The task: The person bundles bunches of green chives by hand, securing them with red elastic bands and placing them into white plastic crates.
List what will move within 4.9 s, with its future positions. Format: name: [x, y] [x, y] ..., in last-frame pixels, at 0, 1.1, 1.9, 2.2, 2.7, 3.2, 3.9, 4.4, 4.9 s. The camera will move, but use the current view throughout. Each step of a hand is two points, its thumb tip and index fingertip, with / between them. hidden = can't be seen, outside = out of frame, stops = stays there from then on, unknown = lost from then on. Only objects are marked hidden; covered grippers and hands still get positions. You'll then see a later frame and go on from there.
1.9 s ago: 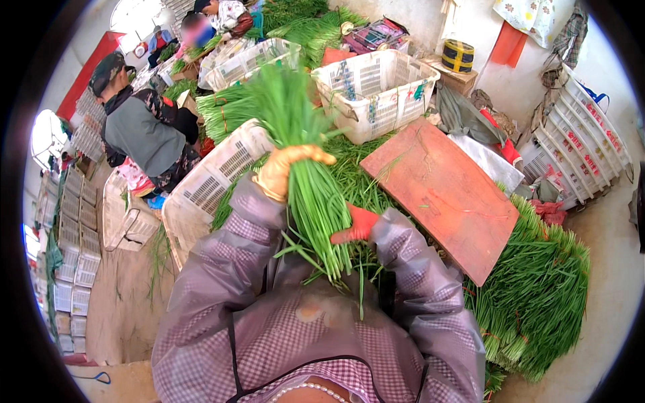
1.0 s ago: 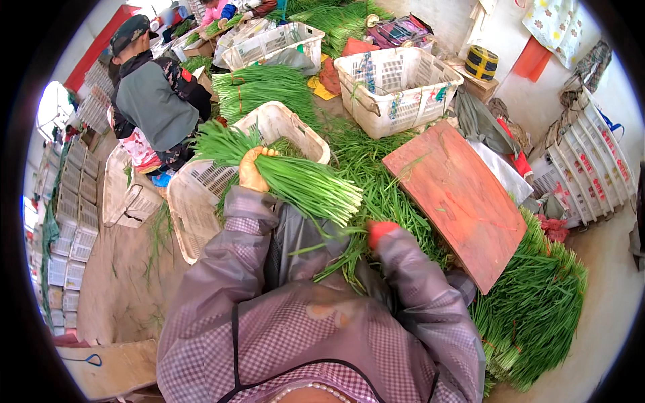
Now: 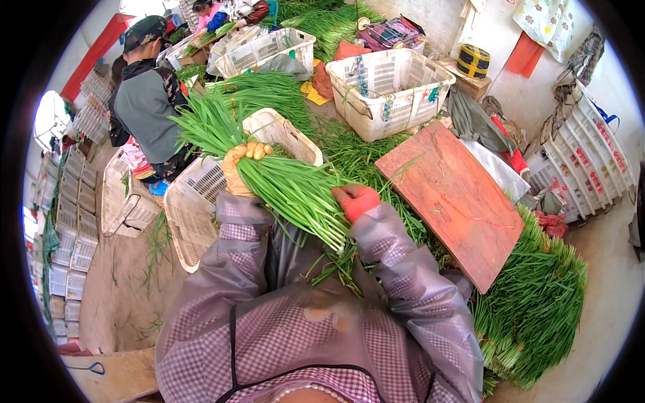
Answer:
bunch of green chives: [270, 176] [273, 189] [262, 185] [264, 180] [274, 168] [291, 158] [282, 160] [278, 165] [269, 173]
left hand: [239, 149]/[242, 155] [227, 153]/[231, 135] [217, 151]/[221, 136] [229, 146]/[234, 135] [241, 136]/[244, 141] [251, 135]/[254, 136] [244, 142]/[247, 144] [232, 142]/[237, 146] [223, 141]/[228, 149]
right hand: [333, 188]/[335, 192] outside [406, 192]/[394, 195] [335, 210]/[333, 206] [351, 218]/[346, 216] [330, 199]/[333, 190] [406, 207]/[397, 208] [365, 217]/[358, 211] [387, 207]/[379, 210]

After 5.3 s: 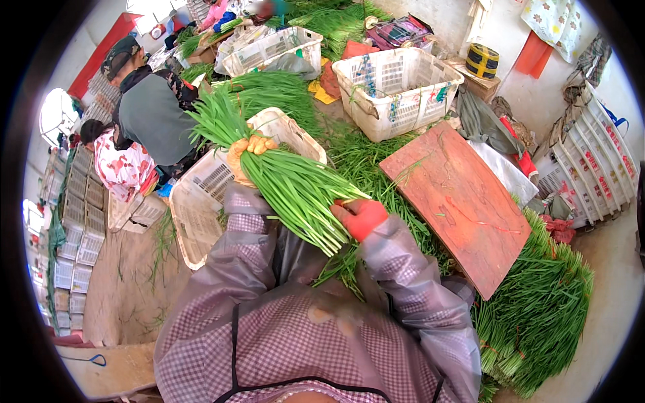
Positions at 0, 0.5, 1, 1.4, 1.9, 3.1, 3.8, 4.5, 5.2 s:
bunch of green chives: [280, 176] [287, 180] [278, 165] [276, 179] [271, 191] [282, 191] [275, 189] [270, 190] [277, 191]
left hand: [244, 142]/[249, 136] [261, 144]/[267, 142] [252, 135]/[258, 140] [236, 145]/[240, 151] [232, 150]/[240, 135] [245, 149]/[251, 144] [253, 157]/[261, 141] stops
right hand: [336, 207]/[338, 196] [362, 234]/[357, 231] [339, 235]/[347, 207] [363, 266]/[362, 264] [339, 213]/[330, 210] [367, 222]/[361, 223] [309, 216]/[310, 204] [302, 211]/[304, 197] [329, 198]/[324, 191]

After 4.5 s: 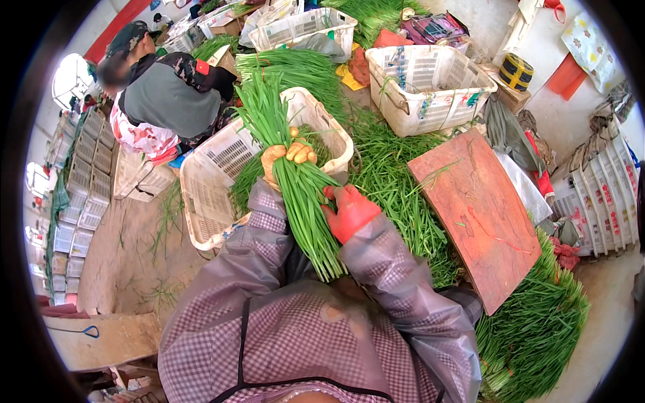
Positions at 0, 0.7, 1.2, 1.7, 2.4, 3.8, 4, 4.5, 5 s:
bunch of green chives: [295, 181] [302, 183] [300, 178] [307, 162] [457, 123] [490, 228] [492, 229] [500, 237] [494, 234]
left hand: [280, 151]/[295, 133] [281, 147]/[293, 129] [266, 140]/[270, 146] [275, 121]/[278, 127] [493, 130]/[480, 118] [441, 226]/[439, 217] [448, 218]/[448, 218] [427, 221]/[430, 222] [448, 227]/[446, 231]
right hand: [327, 208]/[331, 192] [360, 199]/[355, 191] [458, 254]/[447, 241] [382, 227]/[384, 212] [423, 149]/[450, 108] [517, 225]/[516, 192] [518, 225]/[518, 195] [527, 234]/[528, 202] [518, 230]/[518, 195]

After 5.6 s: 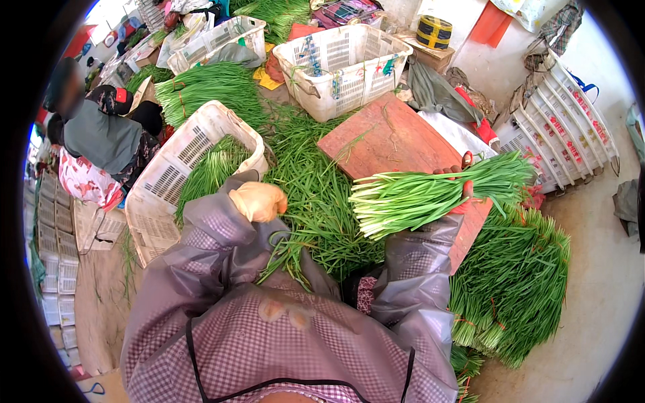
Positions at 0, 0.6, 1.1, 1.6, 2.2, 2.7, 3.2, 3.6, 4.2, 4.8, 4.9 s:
bunch of green chives: [438, 193] [418, 187] [430, 188] [429, 190] [423, 190] [415, 191] [417, 189] [391, 191] [322, 213] [346, 202] [358, 194]
left hand: [289, 213]/[294, 210] [351, 184]/[353, 186] [290, 208]/[293, 200] [312, 193]/[323, 196] [312, 168]/[319, 171] [350, 198]/[350, 186] [336, 203]/[334, 200] [320, 168]/[333, 173] [321, 220]/[327, 242] [308, 244]/[324, 239] [302, 231]/[303, 241]
right hand: [468, 185]/[467, 156] [445, 175]/[441, 148] [465, 181]/[460, 155] [460, 180]/[455, 154] [458, 179]/[448, 149] [449, 176]/[438, 143] [444, 171]/[432, 146] [423, 158]/[406, 145] [319, 193]/[318, 188] [359, 170]/[354, 170] [378, 163]/[372, 163]

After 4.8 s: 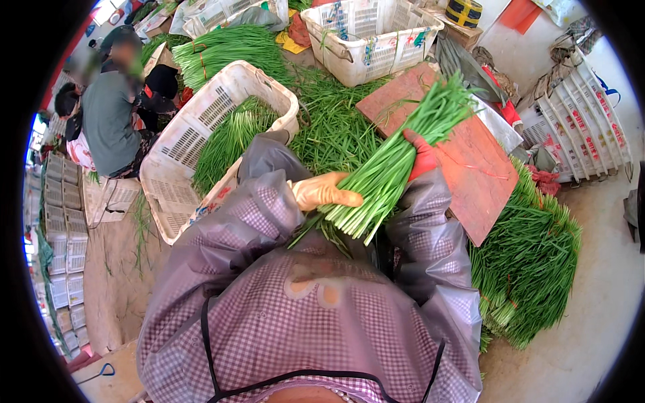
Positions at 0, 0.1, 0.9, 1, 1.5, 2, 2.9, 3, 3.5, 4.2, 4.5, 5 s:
bunch of green chives: [395, 161] [407, 155] [439, 140] [437, 138] [445, 141] [488, 165] [511, 189] [511, 184] [479, 168] [476, 148] stops
left hand: [361, 199]/[371, 197] [350, 187]/[346, 199] [359, 170]/[364, 162] [358, 141]/[354, 129] [366, 110]/[371, 109] [349, 122]/[357, 124] [448, 191]/[456, 165] [441, 199]/[454, 175] [440, 158]/[449, 144] [457, 168]/[444, 145] [463, 197]/[455, 152] [461, 197]/[457, 156]
right hand: [407, 132]/[402, 132] [425, 128]/[419, 127] [452, 124]/[441, 123] [452, 124]/[440, 123] [457, 126]/[451, 126] [515, 157]/[507, 148] [519, 175]/[515, 170] [518, 174]/[514, 168] [484, 151]/[482, 152] [503, 167]/[502, 170] [469, 195]/[471, 202] [519, 181]/[515, 182]

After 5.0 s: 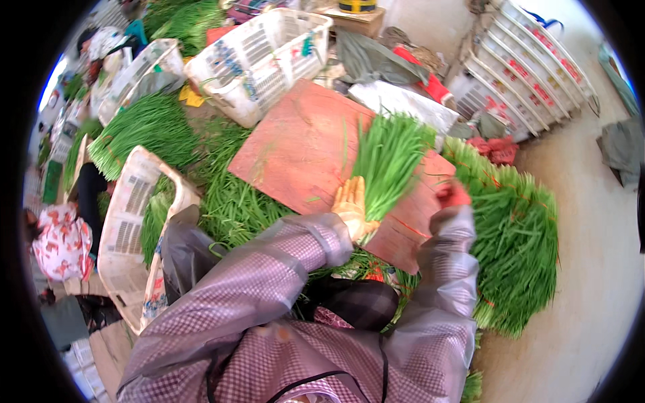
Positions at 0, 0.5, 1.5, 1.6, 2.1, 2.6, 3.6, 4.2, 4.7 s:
bunch of untrimmed green chives: hidden hidden [180, 207] [180, 207] [184, 210] [172, 222] [116, 200] [162, 232] [147, 232]
left hand: [378, 224]/[360, 179] [371, 241]/[371, 207] [178, 212]/[153, 212] [181, 211]/[155, 208] [176, 215]/[164, 214] [165, 220]/[161, 215] [132, 203]/[110, 189] [145, 244]/[182, 234] [162, 264]/[184, 264]
right hand: [453, 177]/[448, 179] [350, 181]/[343, 171] [186, 228]/[172, 212] [186, 230]/[172, 212] [167, 213]/[175, 196] [168, 221]/[172, 205] [109, 201]/[104, 177] [176, 277]/[152, 268] [171, 338]/[145, 316]

